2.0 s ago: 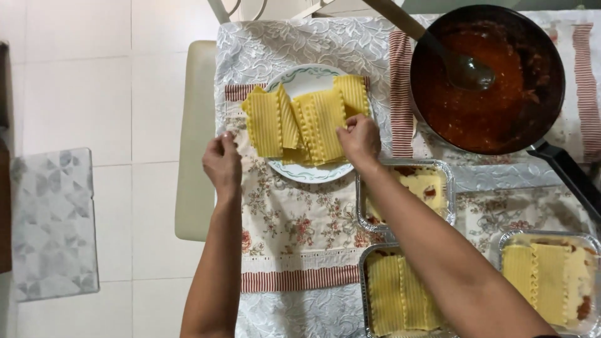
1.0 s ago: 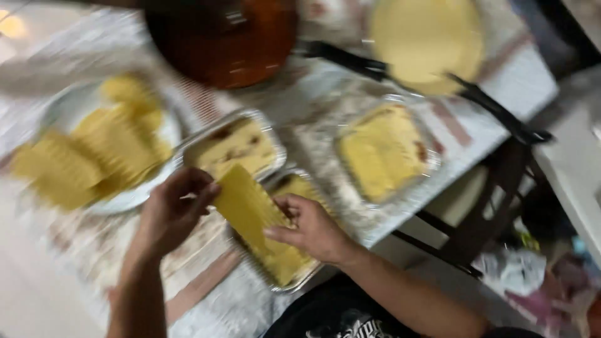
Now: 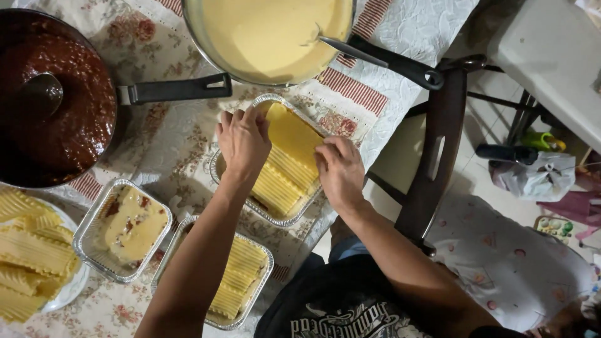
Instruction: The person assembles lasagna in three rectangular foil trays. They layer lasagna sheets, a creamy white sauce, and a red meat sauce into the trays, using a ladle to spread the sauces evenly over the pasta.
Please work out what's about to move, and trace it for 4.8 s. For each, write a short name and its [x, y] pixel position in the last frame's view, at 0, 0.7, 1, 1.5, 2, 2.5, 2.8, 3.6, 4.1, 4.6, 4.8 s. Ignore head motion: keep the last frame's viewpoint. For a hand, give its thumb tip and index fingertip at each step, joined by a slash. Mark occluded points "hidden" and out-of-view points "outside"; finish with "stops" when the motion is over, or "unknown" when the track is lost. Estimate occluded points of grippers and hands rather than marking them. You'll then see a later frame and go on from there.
ridged lasagna sheet: [295, 134] [294, 135] [300, 136] [300, 134] [231, 135] stops
square foil tray of lasagna: [276, 160] [276, 160] [276, 160] [276, 160] [276, 160] [277, 164] [277, 165] [216, 163] stops
left hand: [265, 126]/[258, 125] [269, 126]/[260, 124] [278, 136]/[272, 131] [284, 145]/[279, 135] [259, 166]/[247, 146] [249, 204]/[233, 195] [242, 204]/[239, 201] [185, 206]/[185, 202] [177, 213]/[176, 202] outside outside
right hand: [316, 154]/[319, 151] [321, 153]/[320, 152] [323, 167]/[323, 164] [317, 168]/[319, 168] [334, 136]/[332, 128] [310, 122]/[308, 120] [304, 124]/[307, 119] [243, 115]/[241, 114] [246, 111]/[248, 107] [224, 154]/[224, 149] [130, 214]/[127, 204]

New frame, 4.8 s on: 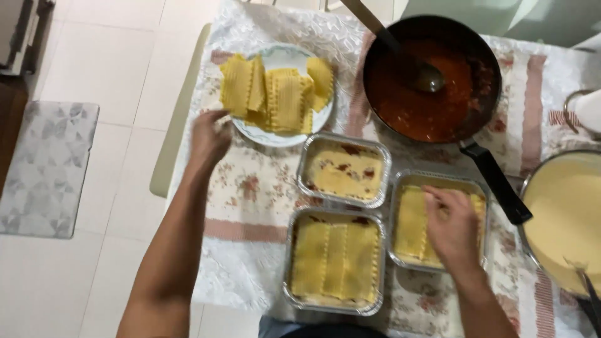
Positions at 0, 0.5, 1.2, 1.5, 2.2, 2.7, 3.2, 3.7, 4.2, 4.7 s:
ridged lasagna sheet: [286, 101] [286, 101] [284, 89] [278, 89] [286, 58] [288, 71] stops
ridged lasagna sheet: hidden hidden hidden hidden [253, 90] [272, 73] [358, 116] [352, 152] [347, 151] [346, 148]
left hand: [229, 123]/[228, 112] [279, 74]/[292, 63] [286, 65]/[290, 64] [264, 70]/[270, 72] [252, 92]/[252, 86] [284, 99]/[289, 93] [327, 115]/[318, 111] [321, 154]/[316, 151] [316, 160]/[310, 151] [320, 162]/[317, 158]
right hand: [428, 200]/[425, 190] [351, 179]/[351, 170] [256, 97]/[294, 77] [273, 101]/[293, 96] [285, 72]/[286, 57] [317, 127]/[315, 117] [389, 134]/[404, 116] [371, 168]/[377, 153] [373, 168]/[372, 160] [373, 168]/[370, 164]

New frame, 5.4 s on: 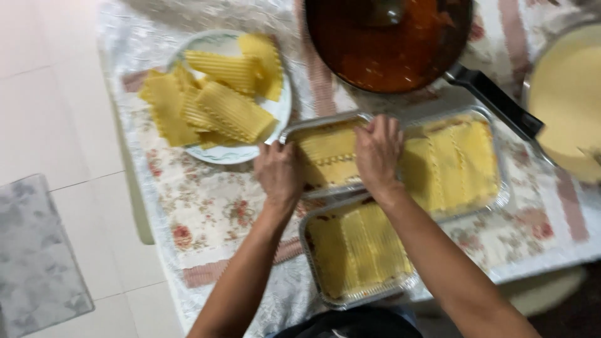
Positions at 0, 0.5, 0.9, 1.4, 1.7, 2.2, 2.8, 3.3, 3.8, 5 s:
ridged lasagna sheet: [235, 112] [235, 112] [242, 115] [256, 100] [302, 55] [308, 86] [224, 80] stops
ridged lasagna sheet: [201, 116] [201, 116] [201, 116] [201, 116] [201, 116] [220, 118] [160, 186] [314, 169] [336, 163] [329, 165]
left hand: [294, 152]/[292, 151] [230, 132]/[234, 137] [222, 100]/[219, 81] [237, 95]/[235, 115] [256, 38]/[256, 25] [201, 117]/[184, 109] [153, 181]/[150, 180] [274, 176]/[268, 165] [304, 169]/[295, 160] [293, 176]/[294, 176]
right hand: [358, 136]/[356, 134] [372, 145]/[373, 131] [366, 160]/[363, 144] [312, 145]/[319, 108] [318, 88]/[306, 57] [315, 98]/[296, 78] [237, 125]/[238, 106] [343, 168]/[345, 166] [366, 163]/[372, 158] [358, 171]/[357, 157]

